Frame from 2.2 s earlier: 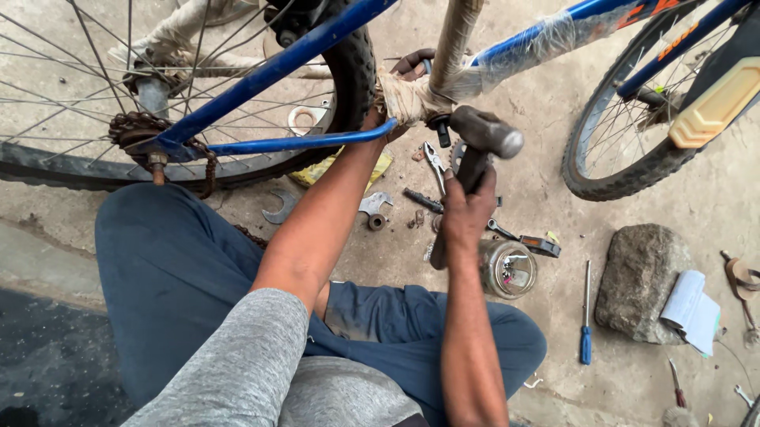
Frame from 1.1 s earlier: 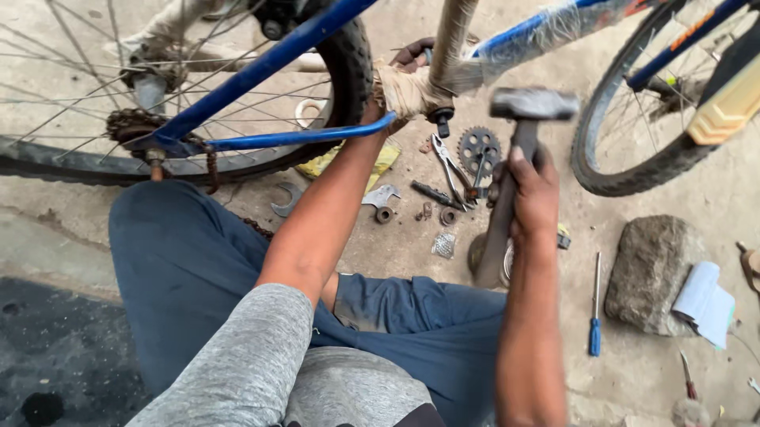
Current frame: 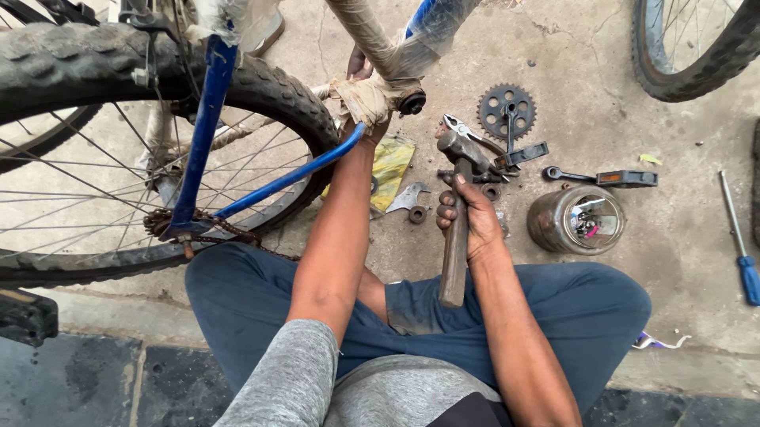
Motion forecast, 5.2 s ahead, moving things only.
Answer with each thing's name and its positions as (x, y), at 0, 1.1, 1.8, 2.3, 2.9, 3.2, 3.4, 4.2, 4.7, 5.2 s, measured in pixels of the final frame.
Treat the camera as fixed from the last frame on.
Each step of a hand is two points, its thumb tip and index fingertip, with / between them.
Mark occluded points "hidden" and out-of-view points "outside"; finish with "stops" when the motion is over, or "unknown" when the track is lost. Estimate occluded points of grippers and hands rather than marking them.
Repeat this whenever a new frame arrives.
hammer with wooden handle: (460, 202) (451, 205) (463, 148) (471, 140) (638, 61) (509, 123) (544, 133) (476, 258) (484, 246) (437, 86)
blue bicycle: (368, 98) (360, 98) (359, 97) (358, 103) hidden hidden hidden hidden hidden (403, 78)
left hand: (367, 57)/(371, 33) (397, 117)/(385, 89) (395, 114)/(368, 69) (386, 114)/(369, 78) unknown
right hand: (461, 178)/(451, 182) (448, 186)/(441, 188) (456, 140)/(455, 132) (457, 137)/(470, 117) (563, 87)/(592, 29) (490, 121)/(495, 91) (525, 133)/(530, 112) (465, 243)/(469, 242) (471, 234)/(480, 224) (462, 116)/(457, 60)

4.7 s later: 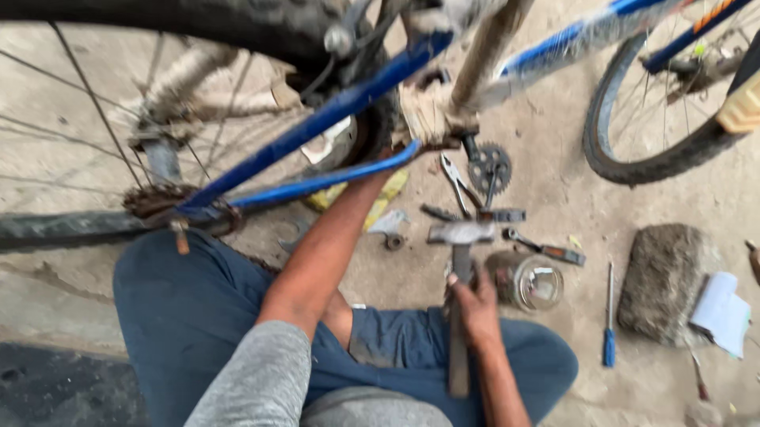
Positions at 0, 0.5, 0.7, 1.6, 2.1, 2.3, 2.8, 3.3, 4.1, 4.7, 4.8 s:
hammer with wooden handle: (460, 288) (502, 142) (682, 127) (459, 289) (438, 276) (452, 236) (473, 229) (476, 206) (444, 237) (424, 267) (432, 263)
blue bicycle: hidden (441, 111) (450, 116) (433, 110) (406, 115) (392, 112) (388, 109) stops
right hand: (452, 275)/(458, 266) (517, 179)/(531, 128) (604, 196)/(646, 132) (457, 268)/(456, 265) (443, 250)/(433, 254) (457, 216)/(449, 210) (468, 210)/(470, 204) (466, 193)/(497, 183) (442, 220)/(444, 209) (426, 245)/(425, 239) (436, 237)/(433, 232)

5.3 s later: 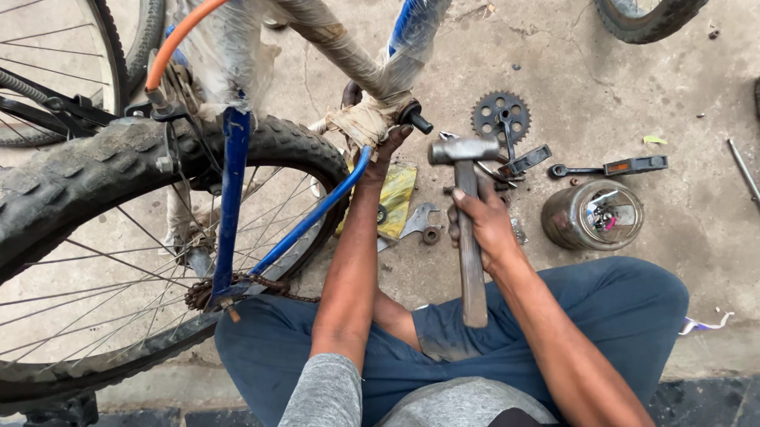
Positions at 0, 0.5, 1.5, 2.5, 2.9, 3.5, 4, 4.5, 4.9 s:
hammer with wooden handle: (468, 211) (456, 149) (488, 187) (501, 202) (496, 108) (535, 133) (492, 260) (483, 280) (451, 280)
blue bicycle: (363, 121) (366, 119) (371, 116) (372, 117) (372, 117) (364, 127) (367, 117) (369, 115) (319, 107)
left hand: (388, 109)/(419, 112) (393, 105)/(422, 110) (415, 121)/(374, 86) (417, 116)/(375, 76) (419, 113)/(373, 70) (414, 129)/(368, 89) (415, 114)/(378, 81) (431, 127)/(396, 102) (383, 126)/(343, 87)
right hand: (456, 194)/(459, 180) (445, 151)/(478, 115) (476, 183)/(493, 149) (486, 194)/(504, 165) (483, 101)/(489, 57) (516, 132)/(516, 95) (481, 241)/(480, 229) (467, 259)/(468, 249) (431, 261)/(433, 247)

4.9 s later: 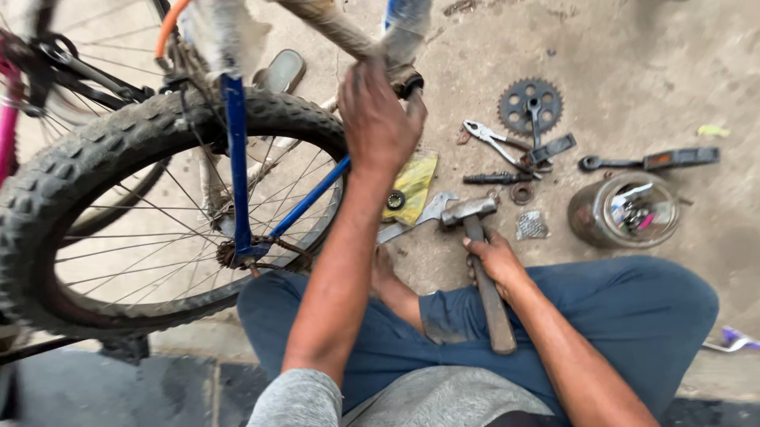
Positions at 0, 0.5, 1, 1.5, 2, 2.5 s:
hammer with wooden handle: (482, 259) (462, 254) (454, 257) (478, 259) stops
blue bicycle: (356, 83) (320, 65) (311, 60) (322, 71) (370, 76) (389, 68)
left hand: (416, 100)/(379, 62) (384, 96)/(335, 72) (352, 97)/(331, 60) (313, 68)/(299, 41) outside/(379, 10) (384, 4)/(392, 11)
right hand: (465, 242)/(468, 230) (428, 236)/(434, 231) (419, 242)/(427, 233) (409, 193)/(424, 205) (413, 71)/(406, 94) (446, 61)/(427, 99)

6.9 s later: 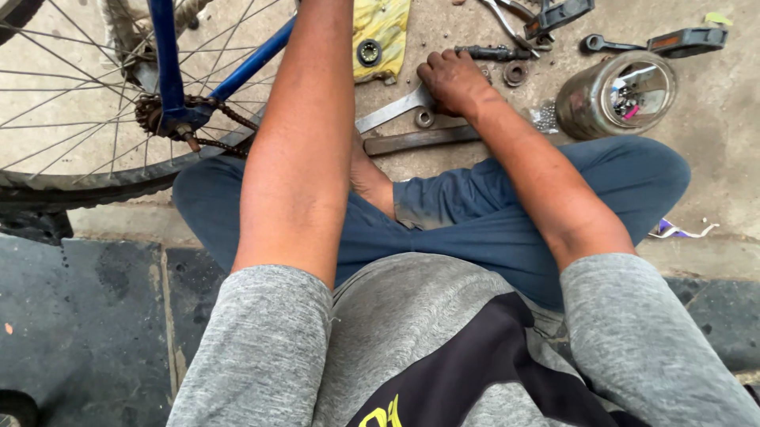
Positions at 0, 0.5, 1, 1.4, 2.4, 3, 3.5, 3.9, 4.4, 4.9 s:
large flat double-ended spanner: (392, 110) (409, 83) (511, 79) outside outside (547, 0) outside outside outside outside
right hand: (436, 90)/(423, 75) (436, 61)/(436, 50) (543, 8)/(524, 5) outside outside outside outside outside outside outside

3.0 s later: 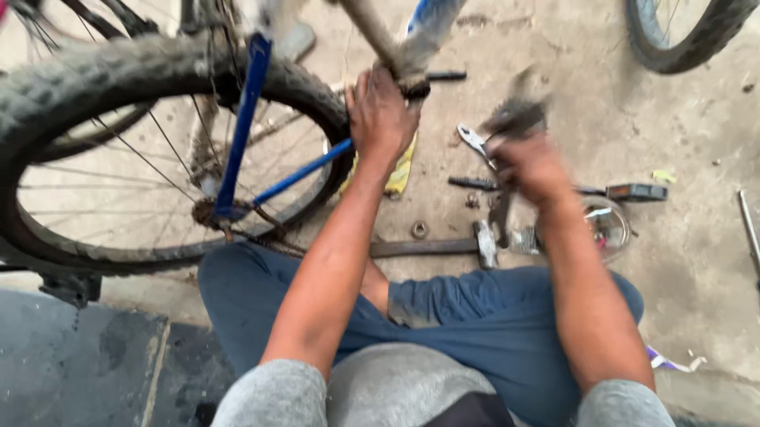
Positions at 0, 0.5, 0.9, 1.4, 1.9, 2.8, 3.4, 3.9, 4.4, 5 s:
blue bicycle: (374, 83) (371, 84) (373, 85) (377, 83) (375, 85) (373, 77) (377, 78) (378, 79) (340, 106) (372, 81)
large flat double-ended spanner: (511, 160) (462, 134) (461, 120) (461, 109) (483, 85) (431, 223) (431, 223) (431, 223) (432, 220) (395, 150)
left hand: (419, 108)/(382, 70) (404, 113)/(380, 65) (422, 114)/(378, 62) (423, 110)/(377, 61) (426, 108)/(379, 62) (402, 83)/(394, 50) (408, 83)/(400, 45) (413, 79)/(399, 39) (415, 90)/(393, 55) (400, 108)/(384, 62)
right hand: (496, 130)/(490, 135) (432, 120)/(442, 117) (432, 119)/(437, 110) (431, 105)/(431, 102) (440, 97)/(451, 95) (429, 115)/(416, 142) (419, 61)/(415, 91) (409, 86)/(421, 78) (426, 221)/(435, 213) (397, 139)/(392, 143)

